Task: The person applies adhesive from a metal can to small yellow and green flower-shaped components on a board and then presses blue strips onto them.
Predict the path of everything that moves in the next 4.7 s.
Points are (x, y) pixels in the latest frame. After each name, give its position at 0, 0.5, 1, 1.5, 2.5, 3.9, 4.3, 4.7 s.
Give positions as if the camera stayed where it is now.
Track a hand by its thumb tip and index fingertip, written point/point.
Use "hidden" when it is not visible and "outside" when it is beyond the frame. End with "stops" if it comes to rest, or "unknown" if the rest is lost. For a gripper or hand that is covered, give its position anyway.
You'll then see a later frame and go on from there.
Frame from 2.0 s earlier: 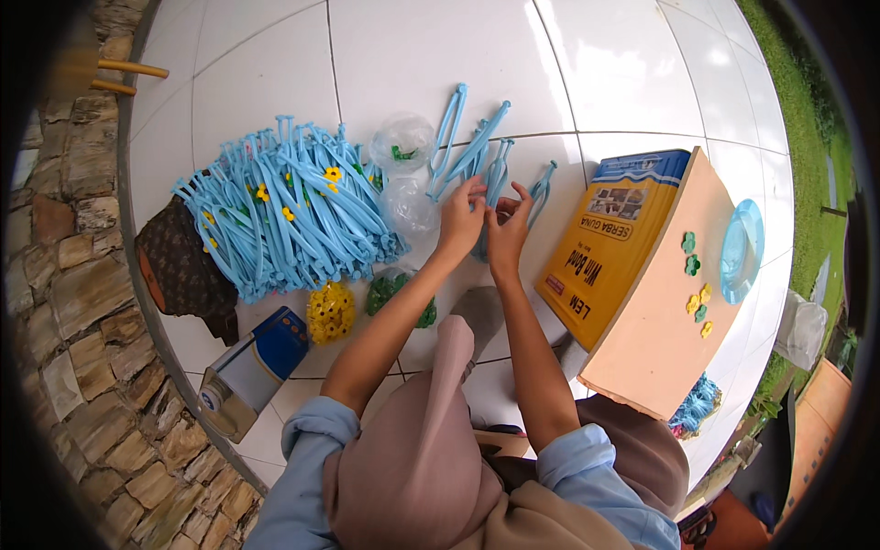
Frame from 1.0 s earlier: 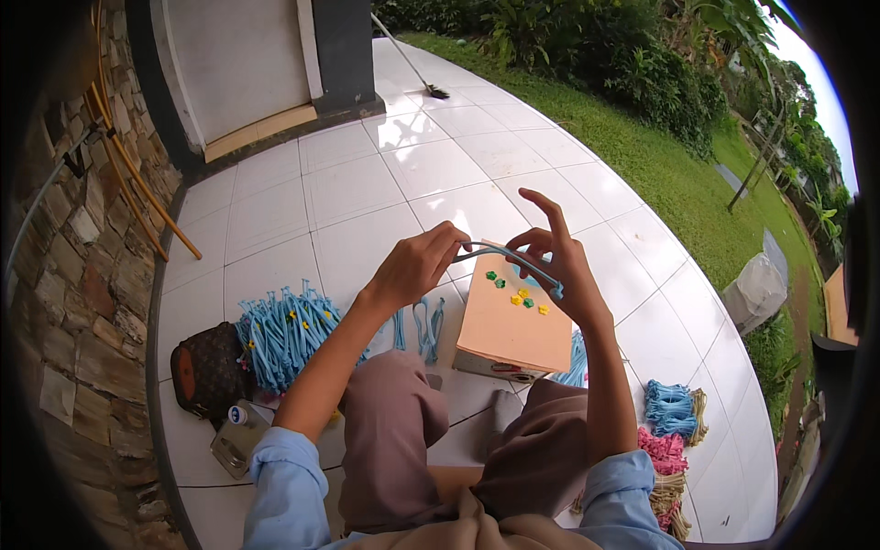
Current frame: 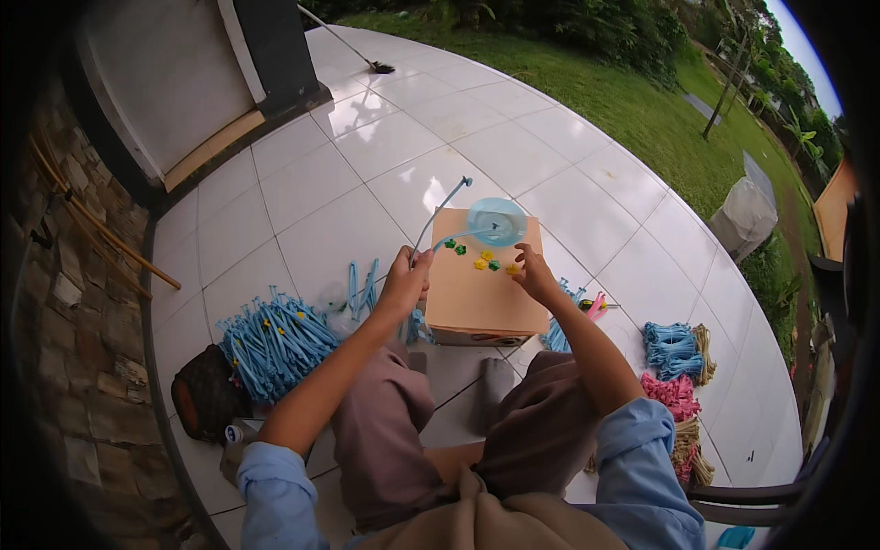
light blue plastic strap bunch: (419, 247) (412, 247) (413, 246) (430, 242) (414, 257) (411, 265) (410, 260) (425, 257)
yellow plastic flower: (513, 271) (480, 250) (455, 255) (507, 221) (491, 230) (460, 244) (450, 229) (458, 228)
left hand: (431, 247)/(418, 262) (448, 242)/(447, 249) (449, 246)/(447, 245) (436, 245)/(442, 245) (437, 244)/(414, 256) (450, 254)/(422, 263) (448, 244)/(416, 258) (454, 249)/(426, 252)
right hand: (512, 278)/(514, 249) (483, 260)/(491, 209) (466, 271)/(463, 222) (509, 228)/(547, 179) (500, 230)/(533, 182) (464, 243)/(494, 197) (457, 229)/(503, 188) (469, 218)/(514, 173)

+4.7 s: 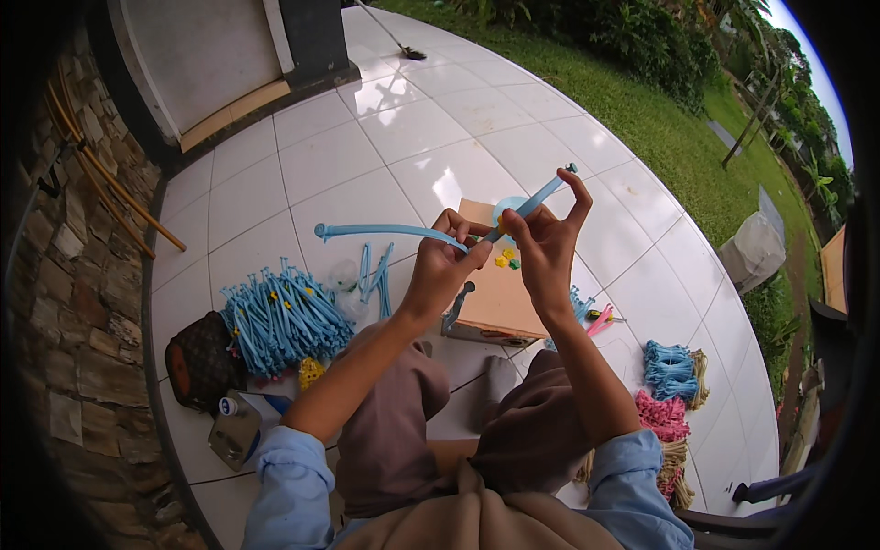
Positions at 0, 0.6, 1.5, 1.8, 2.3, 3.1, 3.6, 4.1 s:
light blue plastic strap bunch: (461, 246) (470, 242) (491, 227) (483, 236) (489, 213) (463, 233) (432, 248) (434, 247)
left hand: (490, 243)/(462, 242) (489, 246)/(471, 237) (439, 211)/(432, 178) (466, 239)/(475, 224) (445, 206)/(444, 203) (472, 219)/(474, 246) (447, 225)/(447, 246) (450, 226)/(450, 247)
right hand: (509, 213)/(558, 176) (494, 222)/(540, 185) (498, 246)/(524, 198) (499, 257)/(521, 198) (539, 224)/(581, 183) (550, 212)/(570, 190) (521, 262)/(522, 248) (497, 272)/(492, 252)

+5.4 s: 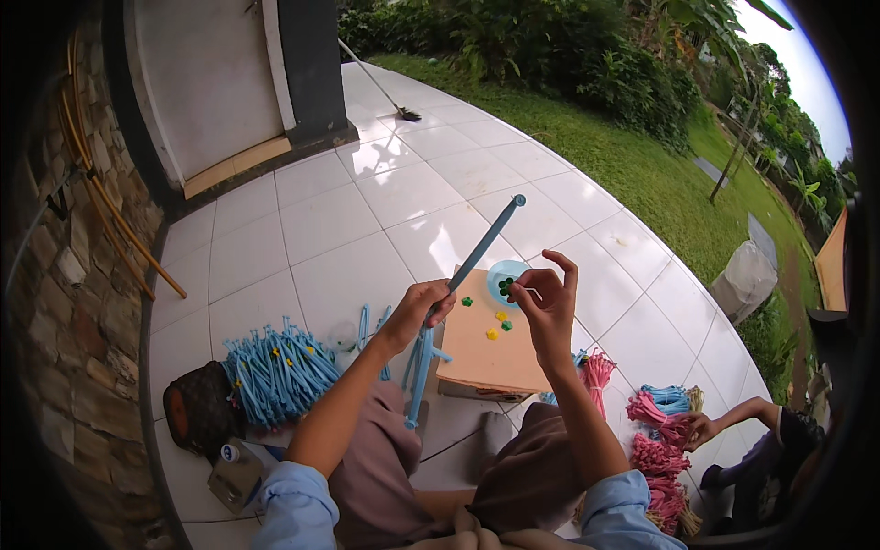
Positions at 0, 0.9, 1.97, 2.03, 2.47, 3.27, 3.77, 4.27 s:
light blue plastic strap bunch: (443, 296) (455, 308) (464, 308) (464, 310) (474, 307) (472, 309) (463, 304) (477, 292)
green plastic flower: (506, 286) (487, 312) (504, 287) (505, 288) (494, 294) (492, 296) (485, 291) (486, 286)
left hand: (451, 284)/(445, 307) (483, 296)/(483, 311) (472, 297)/(471, 302) (472, 299)/(470, 303) (479, 302)/(478, 306) (482, 305)/(480, 307) (483, 298)/(472, 299) (483, 290)/(479, 297)
right hand: (515, 286)/(543, 252) (491, 319)/(501, 291) (505, 296)/(538, 254) (505, 296)/(536, 255) (499, 297)/(526, 264) (497, 298)/(527, 267) (504, 283)/(538, 262) (489, 275)/(533, 242)

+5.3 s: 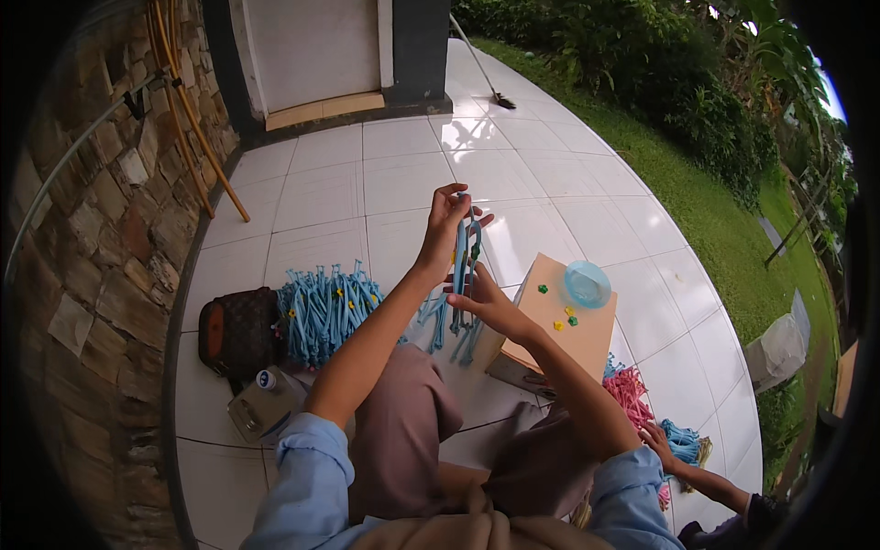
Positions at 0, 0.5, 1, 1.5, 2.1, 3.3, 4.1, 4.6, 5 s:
light blue plastic strap bunch: (463, 261) (404, 327) (377, 304) (397, 264) (362, 318) (380, 311) hidden hidden hidden
yellow plastic flower: (455, 258) (400, 321) (367, 292) (375, 251) (354, 308) hidden hidden hidden hidden
green plastic flower: (476, 252) (405, 317) (381, 288) (399, 246) hidden hidden hidden hidden hidden
light blue plastic strap bunch: (467, 340) (467, 340) (467, 340) (467, 340) (467, 340) (473, 311) (563, 309) (590, 316) (582, 320)
left hand: (470, 196)/(468, 187) (399, 330)/(399, 327) (380, 291)/(375, 289) (402, 245)/(404, 249) (351, 317)/(337, 304) (464, 316)/(468, 314) (543, 314)/(572, 269) (541, 316)/(554, 297) (532, 317)/(546, 296)
right hand: (458, 287)/(464, 258) (404, 334)/(413, 322) (393, 293)/(396, 281) (420, 277)/(421, 257) (365, 326)/(358, 306) (478, 326)/(491, 313) (581, 316)/(594, 269) (624, 331)/(652, 287) (612, 323)/(633, 288)

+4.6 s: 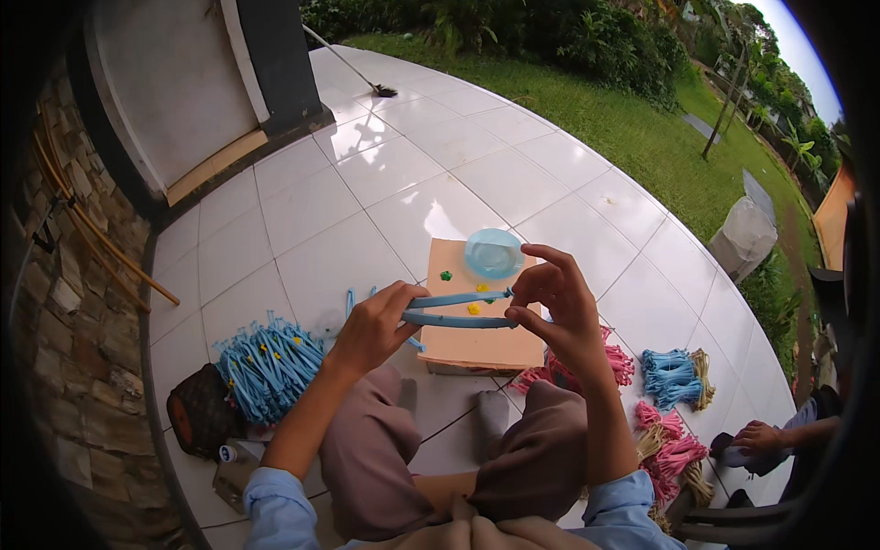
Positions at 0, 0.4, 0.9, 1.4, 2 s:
light blue plastic strap bunch: (457, 309) (450, 318) (398, 289) (438, 306) (438, 311)
left hand: (420, 318)/(423, 295) (411, 323)/(413, 298) (397, 271)/(406, 280) (432, 306)/(430, 316) (435, 300)/(433, 329)
right hand: (507, 311)/(525, 248) (489, 307)/(502, 258) (506, 323)/(511, 288) (532, 263)/(572, 221) (530, 262)/(556, 230)

